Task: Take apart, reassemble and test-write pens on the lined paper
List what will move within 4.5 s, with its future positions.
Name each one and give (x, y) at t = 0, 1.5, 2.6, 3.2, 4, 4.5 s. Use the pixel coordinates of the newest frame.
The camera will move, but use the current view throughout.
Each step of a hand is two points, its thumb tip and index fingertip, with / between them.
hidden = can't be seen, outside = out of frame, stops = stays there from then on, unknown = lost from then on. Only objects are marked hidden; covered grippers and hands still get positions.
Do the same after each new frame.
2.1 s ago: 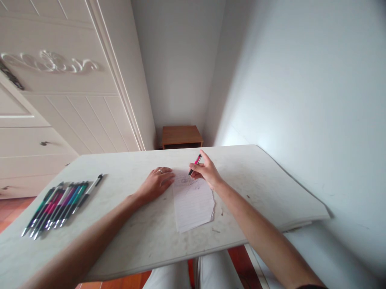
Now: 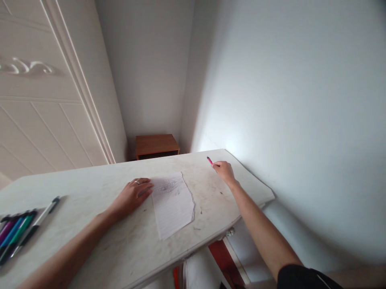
pink pen with black grip: (212, 165) (217, 171) stops
white pen with black clip: (39, 222) hidden (165, 177) (165, 172) stops
left hand: (152, 190)/(154, 186) (58, 202)/(56, 196) (160, 173)/(153, 165) (156, 171)/(150, 174) (158, 173)/(153, 173) (157, 172)/(153, 175)
right hand: (212, 165)/(212, 169) (167, 180)/(170, 187) (171, 172)/(168, 180) (176, 166)/(177, 176) stops

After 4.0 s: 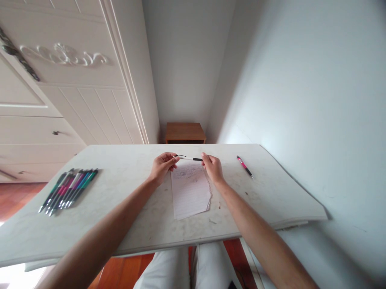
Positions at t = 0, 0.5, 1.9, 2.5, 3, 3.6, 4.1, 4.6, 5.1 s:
white pen with black clip: (189, 158) (189, 159) (190, 158) (197, 162) (196, 161) (193, 155) (192, 157) (191, 162) (190, 160)
left hand: (180, 158)/(176, 158) (180, 157)/(176, 159) (185, 161)/(180, 168) (187, 162)/(183, 169) (184, 159)/(181, 162) (179, 155)/(179, 156) (178, 154)/(176, 163) (177, 154)/(179, 162) (186, 163)/(185, 161)
right hand: (203, 153)/(203, 165) (202, 153)/(202, 166) (183, 176)/(181, 168) (183, 177)/(184, 173) (191, 169)/(189, 162) (205, 152)/(203, 155) (206, 151)/(202, 160) (205, 151)/(206, 167) (201, 154)/(202, 165)

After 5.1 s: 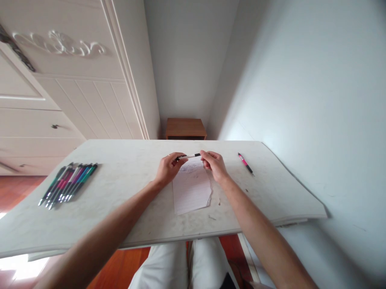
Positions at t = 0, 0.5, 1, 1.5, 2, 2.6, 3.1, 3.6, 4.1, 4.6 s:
left hand: (187, 160)/(186, 158) (184, 158)/(185, 155) (185, 160)/(183, 157) (186, 163)/(183, 161) (183, 158)/(181, 155) (178, 157)/(181, 155) (177, 152)/(176, 164) (179, 154)/(179, 155) (181, 154)/(177, 150) (177, 150)/(177, 160)
right hand: (201, 151)/(203, 161) (198, 153)/(198, 162) (195, 156)/(196, 165) (198, 153)/(199, 166) (206, 148)/(210, 162) stops

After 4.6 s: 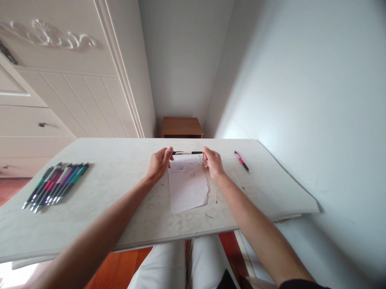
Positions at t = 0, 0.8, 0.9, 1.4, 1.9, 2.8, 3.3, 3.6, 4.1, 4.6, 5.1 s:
white pen with black clip: (188, 153) (187, 152) (185, 152) (178, 147) (177, 150) (182, 153) stops
left hand: (173, 148)/(173, 159) (173, 148)/(173, 161) (172, 147)/(171, 160) (166, 148)/(167, 150) (166, 150)/(168, 150) (171, 152)/(172, 151) (172, 153)/(174, 152) (172, 153)/(172, 155) (170, 152)/(169, 159) (173, 151)/(172, 149) (169, 148)/(170, 158)
right hand: (203, 147)/(207, 160) (203, 147)/(207, 160) (204, 147)/(207, 159) (204, 150)/(203, 155) (209, 157)/(202, 156) (201, 149)/(199, 147) (195, 152)/(195, 163) stops

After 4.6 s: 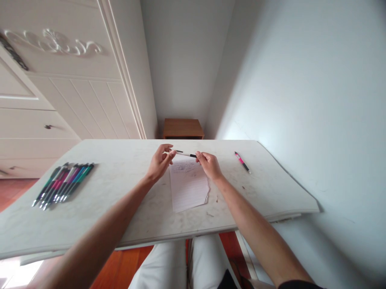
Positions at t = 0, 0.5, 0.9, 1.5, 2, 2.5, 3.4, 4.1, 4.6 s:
left hand: (175, 152)/(174, 150) (171, 148)/(172, 158) (175, 151)/(174, 159) (176, 153)/(175, 155) (175, 152)/(173, 150) (170, 148)/(171, 164) (173, 150)/(172, 156) (171, 149)/(167, 165) (178, 155)/(175, 155)

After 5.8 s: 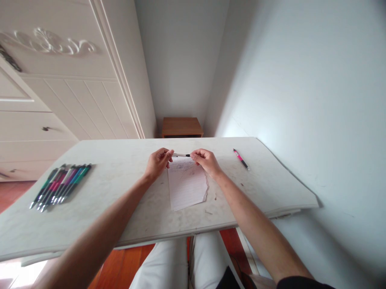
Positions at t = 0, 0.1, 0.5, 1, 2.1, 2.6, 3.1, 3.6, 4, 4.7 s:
white pen with black clip: (181, 155) (181, 155) (181, 156) (181, 153) (170, 153) (169, 155) stops
black pen grip section: hidden hidden hidden hidden (198, 151) (199, 155) (200, 156) (201, 155) (205, 147) (205, 151)
left hand: (174, 151)/(171, 159) (174, 151)/(171, 160) (172, 150)/(169, 164) (177, 155)/(173, 153) (168, 154)/(168, 153) (163, 155)/(168, 155) (165, 152)/(167, 152) (167, 153)/(169, 153) (165, 151)/(167, 150) (161, 155)/(164, 153)
right hand: (190, 155)/(192, 157) (191, 155)/(191, 157) (190, 155)/(191, 157) (193, 153)/(193, 155) (200, 152)/(200, 153) (201, 155)/(202, 156) (202, 155)/(203, 156) (202, 156)/(202, 156) (206, 149)/(206, 147) (210, 152)/(205, 149)

